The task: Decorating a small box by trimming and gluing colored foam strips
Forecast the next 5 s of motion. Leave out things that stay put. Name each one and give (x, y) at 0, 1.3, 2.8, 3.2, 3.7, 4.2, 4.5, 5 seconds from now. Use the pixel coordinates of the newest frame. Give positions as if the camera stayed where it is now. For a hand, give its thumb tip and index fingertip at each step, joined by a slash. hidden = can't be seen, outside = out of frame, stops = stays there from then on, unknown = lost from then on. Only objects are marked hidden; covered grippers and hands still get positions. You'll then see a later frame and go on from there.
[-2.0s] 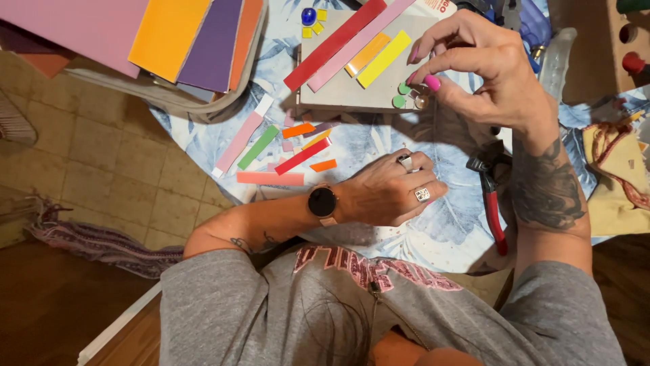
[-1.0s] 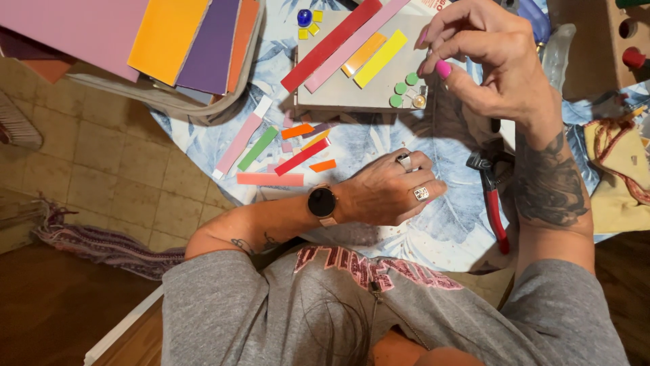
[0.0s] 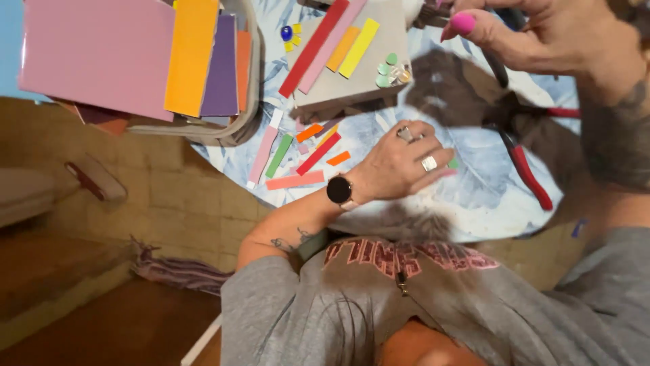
red-handled nippers: (520, 137) (517, 183) (466, 173) (467, 174) (464, 177) (457, 175) stops
small green piece: (454, 163) (454, 163) (426, 176) (429, 179) (426, 191) (422, 186) (413, 187) (413, 188)
left hand: (453, 167)/(450, 154) (430, 182)/(432, 167) (418, 185)/(428, 176) (421, 188)/(431, 179) (422, 207)/(414, 202) (415, 201)/(400, 208) (402, 202)/(398, 204) (402, 202)/(394, 208)
right hand: (459, 27)/(456, 35) (580, 220)/(569, 211) (468, 217)/(482, 178) (470, 214)/(483, 182) (482, 209)/(487, 195) (473, 209)/(475, 189) (470, 212)/(472, 193) (463, 207)/(477, 203)

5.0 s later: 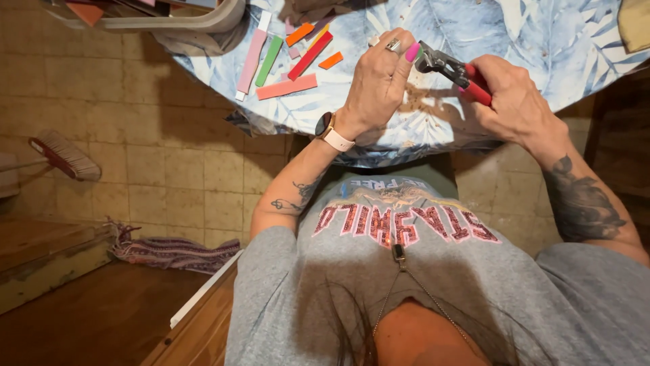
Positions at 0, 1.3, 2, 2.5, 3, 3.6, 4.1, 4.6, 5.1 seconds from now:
red-handled nippers: (454, 72) (462, 80) (462, 78) (462, 63) (460, 58) (464, 62) (467, 61) stops
small green piece: (418, 55) (427, 67) (427, 62) (428, 33) (426, 31) (435, 31) (438, 22) stops
left hand: (412, 48)/(401, 74) (420, 59)/(413, 73) (419, 57)/(412, 69) (420, 27)/(410, 50) (419, 23)/(408, 47) (431, 19)/(418, 40) (437, 11)/(423, 32) (436, 11)/(418, 32) (444, 10)/(420, 29)
right hand: (465, 90)/(477, 88) (469, 98)/(478, 84) (478, 99)/(474, 81) (475, 87)/(471, 57) (467, 79)/(475, 59) (485, 87)/(477, 52) (495, 82)/(495, 69) (493, 82)/(483, 44) (495, 82)/(487, 54)

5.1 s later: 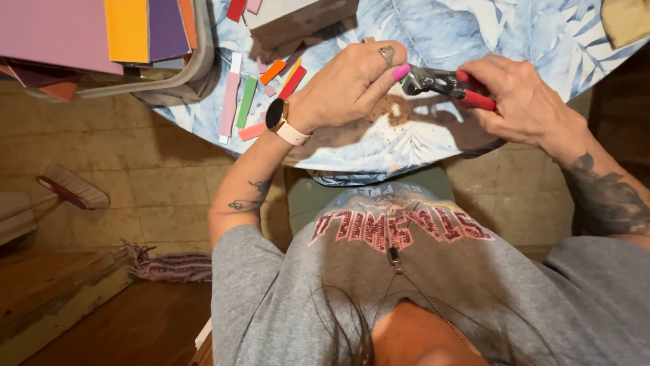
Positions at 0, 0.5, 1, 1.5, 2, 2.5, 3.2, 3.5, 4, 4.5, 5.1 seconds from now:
red-handled nippers: (447, 84) (438, 89) (433, 89) (439, 83) (441, 85) (442, 88) (443, 89) stops
small green piece: (404, 79) (396, 82) (391, 79) (394, 82) (394, 86) (393, 88) (397, 89) stops
left hand: (406, 66)/(386, 79) (389, 75)/(381, 109) (386, 72)/(386, 109) (389, 70)/(370, 100) (388, 74)/(380, 95) (386, 77)/(381, 96) (388, 81)/(374, 94) (395, 80)/(382, 94) (390, 83)/(385, 99) stops
right hand: (473, 105)/(463, 77) (459, 110)/(452, 84) (455, 108)/(454, 94) (467, 106)/(455, 68) (474, 108)/(459, 73) (471, 106)/(467, 87) (474, 108)/(455, 71) (475, 111)/(458, 82) (467, 111)/(455, 81) (475, 112)/(455, 72) (477, 108)/(465, 80)

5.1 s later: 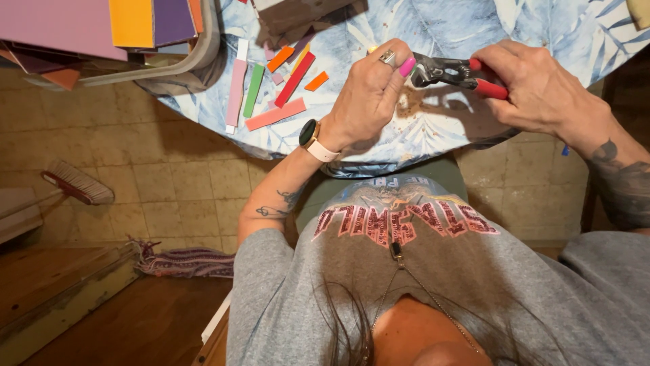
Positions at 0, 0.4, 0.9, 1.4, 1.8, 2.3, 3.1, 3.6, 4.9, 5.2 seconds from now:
red-handled nippers: (459, 74) (458, 76) (458, 77) (460, 80) (452, 90) (445, 98) (449, 99) (450, 101) (459, 101) (459, 100)
left hand: (406, 61)/(401, 82) (403, 61)/(400, 82) (409, 63)/(402, 81) (409, 63)/(398, 85) (408, 68)/(390, 106) (411, 69)/(389, 103) (418, 70)/(390, 103) (417, 74)/(395, 106) (421, 80)/(407, 93) (421, 80)/(405, 93)
right hand: (491, 95)/(478, 66) (482, 96)/(478, 68) (487, 101)/(474, 59) (487, 94)/(488, 83) (466, 110)/(463, 86) (453, 120)/(450, 92) (455, 119)/(453, 90) (460, 121)/(455, 94) (472, 122)/(465, 89) (471, 118)/(469, 94)

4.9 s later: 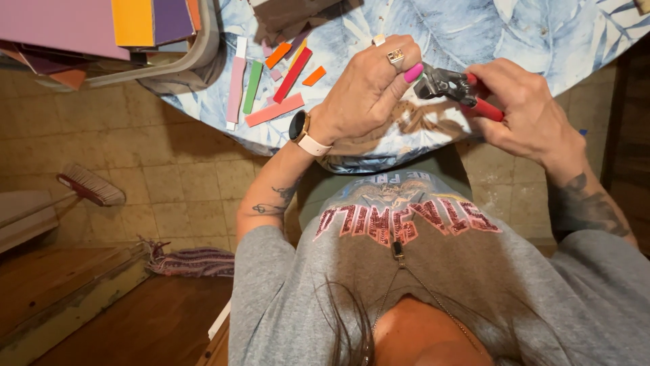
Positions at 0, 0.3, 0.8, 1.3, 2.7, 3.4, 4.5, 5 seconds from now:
left hand: (417, 67)/(404, 82) (416, 68)/(402, 82) (417, 68)/(403, 82) (415, 69)/(395, 82) (408, 66)/(402, 87) (409, 69)/(400, 95) (403, 66)/(391, 92) (402, 69)/(395, 94)
right hand: (473, 112)/(466, 79) (473, 109)/(471, 84) (484, 108)/(482, 99) (479, 108)/(469, 76) (468, 107)/(476, 75) (481, 104)/(491, 95) (477, 103)/(469, 78) (478, 104)/(472, 84)

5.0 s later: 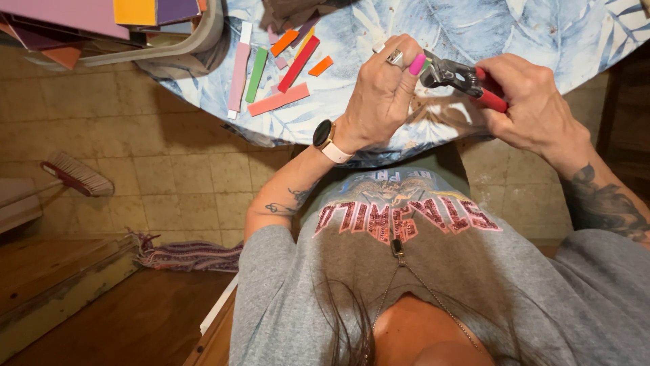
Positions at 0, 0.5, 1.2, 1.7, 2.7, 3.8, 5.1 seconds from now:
red-handled nippers: (467, 81) (467, 79) (471, 81) (469, 82) (455, 70) (465, 76) (469, 73)
small green piece: (426, 66) (426, 64) (428, 70) (424, 75) (394, 65) (404, 73) hidden
left hand: (417, 59)/(406, 86) (415, 59)/(405, 84) (420, 61)/(409, 81) (418, 65)/(406, 81) (383, 65)/(378, 82) (394, 68)/(390, 82) (406, 61)/(400, 72)
right hand: (484, 102)/(479, 81) (480, 103)/(473, 71) (486, 103)/(477, 67) (497, 107)/(478, 65) (483, 90)/(458, 59) (486, 96)/(466, 62) (484, 94)/(474, 63)

